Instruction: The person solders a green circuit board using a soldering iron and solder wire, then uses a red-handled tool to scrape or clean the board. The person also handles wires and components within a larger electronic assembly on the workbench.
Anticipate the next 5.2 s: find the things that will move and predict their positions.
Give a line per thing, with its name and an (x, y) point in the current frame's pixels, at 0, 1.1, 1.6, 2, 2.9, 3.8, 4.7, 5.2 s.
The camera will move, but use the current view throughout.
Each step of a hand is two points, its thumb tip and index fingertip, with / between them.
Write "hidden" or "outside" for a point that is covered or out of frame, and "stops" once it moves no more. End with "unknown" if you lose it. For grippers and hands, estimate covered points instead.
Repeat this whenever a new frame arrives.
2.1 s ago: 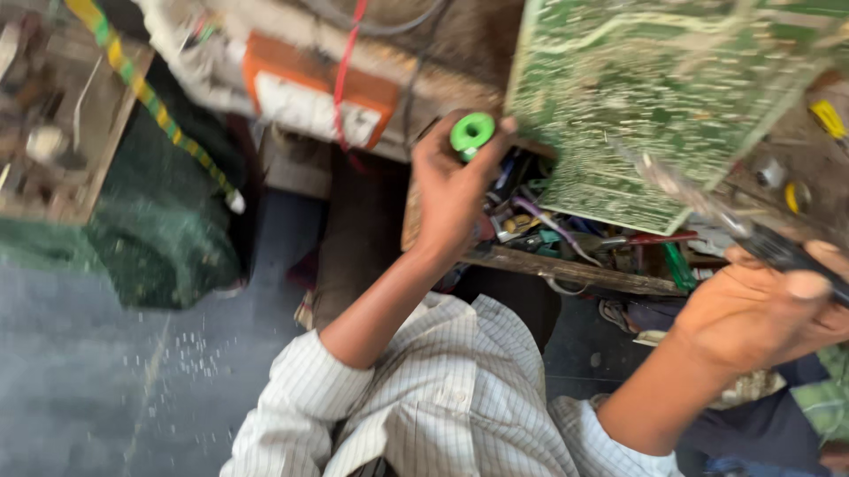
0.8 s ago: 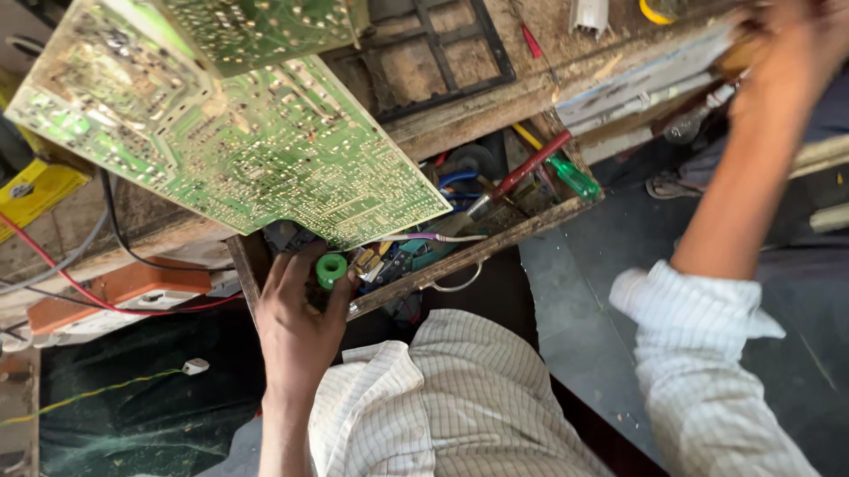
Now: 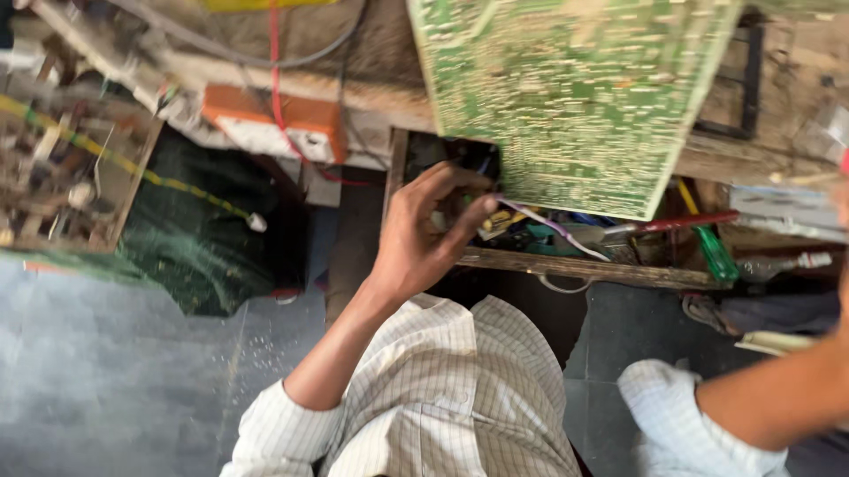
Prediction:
large green and brown circuit board: (570, 86) (541, 49) (541, 46) (539, 49) stops
small red-handled tool: (844, 162) (456, 138) (460, 137) (461, 142) (456, 133) (459, 131) (461, 134) (454, 134)
left hand: (491, 206)/(483, 188) (411, 136)/(422, 143) stops
right hand: (749, 132)/(764, 143) (438, 114)/(438, 113) (442, 113)/(439, 112) (443, 114)/(436, 118) (434, 108)/(442, 115) (426, 108)/(444, 109) stops

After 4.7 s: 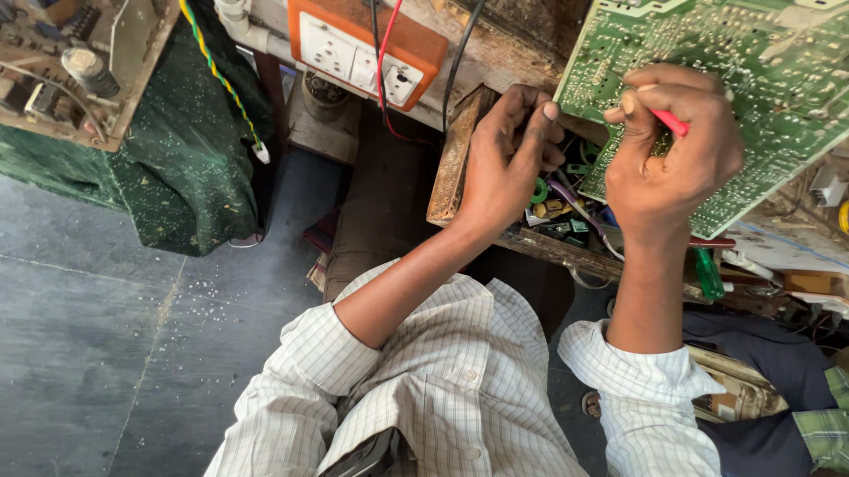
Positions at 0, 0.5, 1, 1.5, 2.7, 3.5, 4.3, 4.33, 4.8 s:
large green and brown circuit board: (714, 64) (715, 64) (717, 61) (751, 67) (828, 136) outside (767, 156) (760, 158) (768, 146)
small red-handled tool: (667, 121) (659, 119) (666, 113) (677, 77) (642, 235) hidden (623, 239) stops
left hand: (552, 105)/(554, 113) (552, 105)/(554, 112) (551, 104)/(552, 113) (555, 105)/(556, 114) outside outside (660, 193)/(683, 130) (655, 192)/(684, 134) (648, 182)/(678, 131)
right hand: (631, 85)/(647, 94) (630, 86)/(642, 94) (636, 81)/(645, 83) (643, 64)/(656, 66) (744, 238)/(704, 226) (825, 321)/(834, 241) (756, 269)/(805, 225) (757, 269)/(803, 224) (753, 139)/(742, 123)

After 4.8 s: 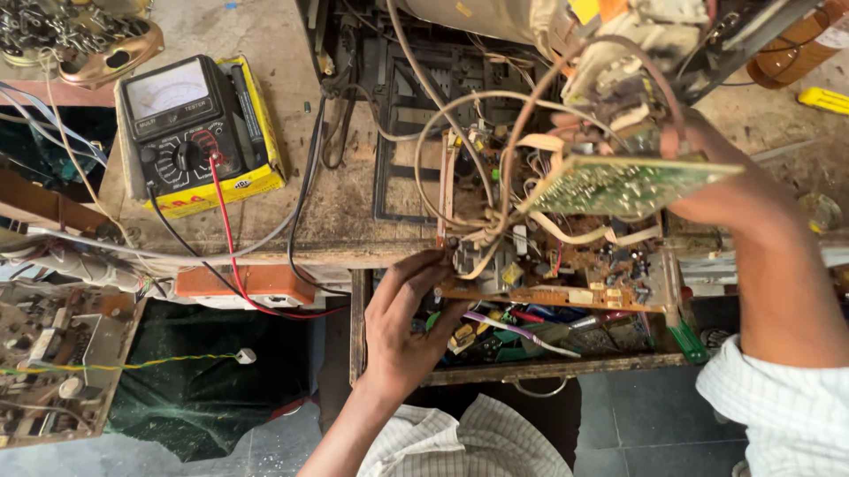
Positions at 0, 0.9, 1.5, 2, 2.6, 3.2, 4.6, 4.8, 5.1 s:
large green and brown circuit board: (550, 232) (515, 200) (525, 206) (523, 211) (517, 212) (517, 212) (574, 244) (562, 236) (545, 240)
left hand: (466, 300)/(446, 267) (451, 288)/(435, 250) (455, 295)/(439, 256) (452, 299)/(438, 259) (453, 296)/(437, 257) (454, 295)/(439, 256) (494, 301)/(455, 255) (486, 296)/(448, 252) (471, 295)/(439, 243)
right hand: (622, 166)/(607, 153) (533, 118)/(489, 116) (515, 134)/(506, 122) (510, 126)/(497, 120) (504, 144)/(497, 128) (508, 139)/(506, 133) unknown

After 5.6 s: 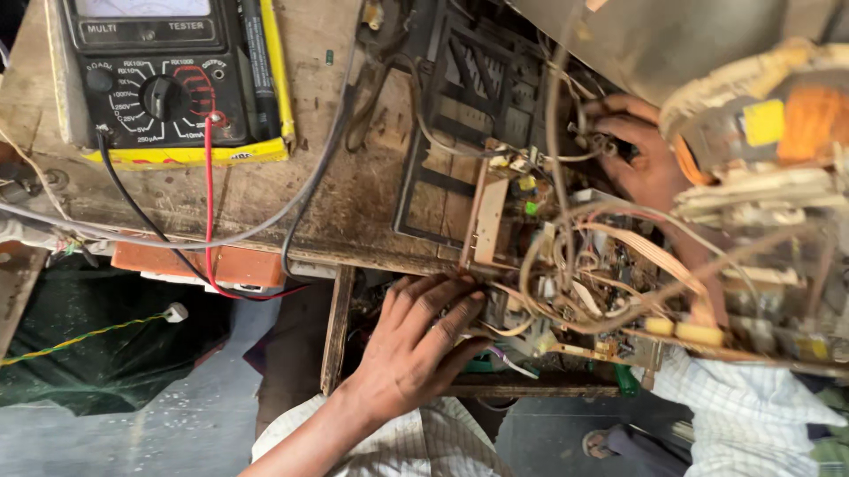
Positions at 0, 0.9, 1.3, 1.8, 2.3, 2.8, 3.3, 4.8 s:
large green and brown circuit board: (570, 265) (561, 262) (553, 252) (557, 253) (560, 255) (562, 257) (563, 255) (574, 255)
beige cable with connector: (581, 154) (583, 184) (580, 181) (582, 183) (582, 183) (589, 190) (586, 186) (571, 167)
right hand: (598, 155)/(594, 123) (587, 188)/(581, 170) (586, 181)/(583, 171) (591, 192)/(590, 169) (596, 188)/(586, 169) (610, 204)/(612, 176) (610, 194)/(595, 170) (600, 166)/(609, 150)

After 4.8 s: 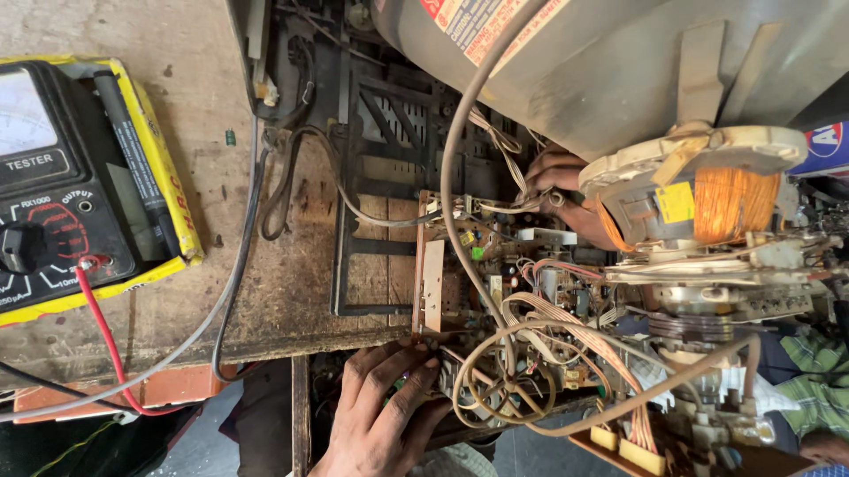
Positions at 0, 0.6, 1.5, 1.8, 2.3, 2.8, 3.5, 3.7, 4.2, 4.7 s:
beige cable with connector: (508, 207) (518, 212) (521, 212) (520, 212) (529, 211) (540, 213) stops
left hand: (448, 405)/(430, 360) (453, 407)/(437, 362) (449, 407)/(434, 358) (448, 402)/(435, 356) (452, 418)/(439, 373) stops
right hand: (536, 200)/(540, 187) (536, 208)/(546, 195) (540, 210)/(534, 196) (540, 210)/(527, 198) (549, 212)/(529, 182) (567, 213)/(571, 184) (572, 223)/(565, 208) (574, 224)/(567, 212) (560, 223)/(558, 209) (572, 230)/(568, 221)

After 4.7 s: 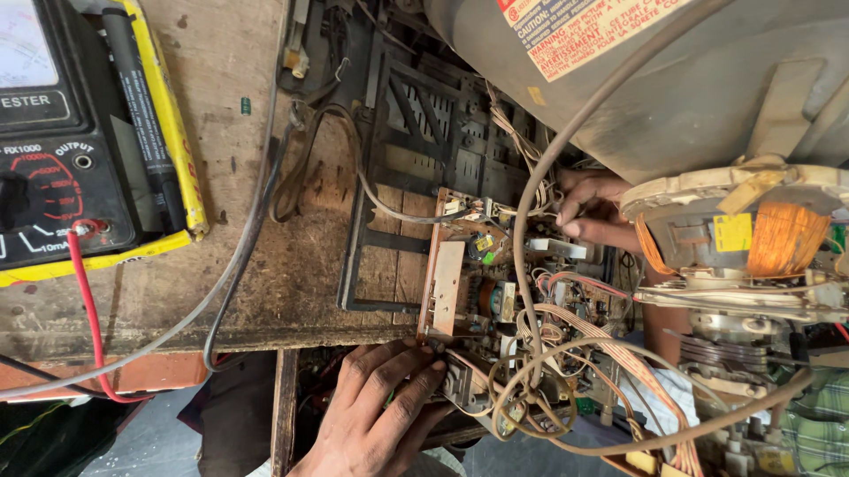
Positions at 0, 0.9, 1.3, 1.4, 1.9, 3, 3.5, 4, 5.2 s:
large green and brown circuit board: (527, 315) (529, 313) (529, 312) (529, 313) (531, 318) (529, 316) (532, 317) (536, 320) (612, 351)
beige cable with connector: (541, 211) (535, 208) (540, 206) (541, 206) (545, 211) (536, 207) (531, 208) (466, 162) hidden
left hand: (446, 413)/(437, 366) (446, 412)/(438, 363) (444, 410)/(438, 362) (443, 411)/(438, 363) (446, 414)/(436, 364) (443, 411)/(436, 363) (444, 413)/(441, 364) (448, 404)/(436, 368) (499, 384)/(537, 374)
right hand: (568, 230)/(566, 221) (555, 221)/(555, 207) (562, 220)/(561, 208) (563, 222)/(563, 210) (566, 226)/(561, 221) (571, 225)/(559, 218) (577, 220)/(558, 216) (561, 215)/(552, 206) (676, 358)/(689, 335)

